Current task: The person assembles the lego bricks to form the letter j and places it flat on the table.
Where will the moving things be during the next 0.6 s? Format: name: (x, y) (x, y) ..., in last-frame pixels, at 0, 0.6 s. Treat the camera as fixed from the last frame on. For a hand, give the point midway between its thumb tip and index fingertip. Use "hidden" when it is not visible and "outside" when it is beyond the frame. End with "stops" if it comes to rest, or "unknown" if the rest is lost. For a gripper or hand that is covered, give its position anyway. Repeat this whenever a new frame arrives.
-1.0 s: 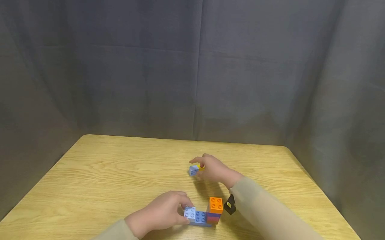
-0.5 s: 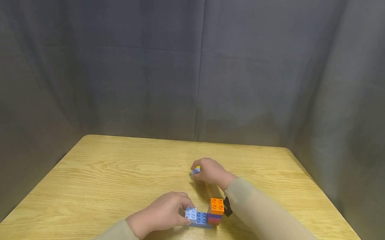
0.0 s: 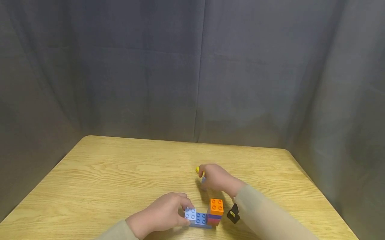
light blue square lego brick: (204, 179) (214, 178)
right hand: (201, 178) (210, 175)

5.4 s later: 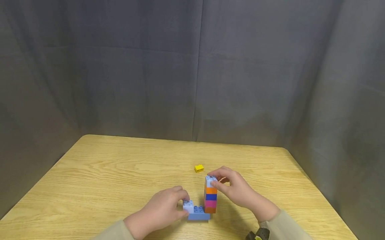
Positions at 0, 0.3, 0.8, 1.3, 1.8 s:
light blue square lego brick: (211, 181) (210, 179) (207, 177) stops
right hand: (209, 177) (207, 174) (205, 173) (204, 168) (203, 160)

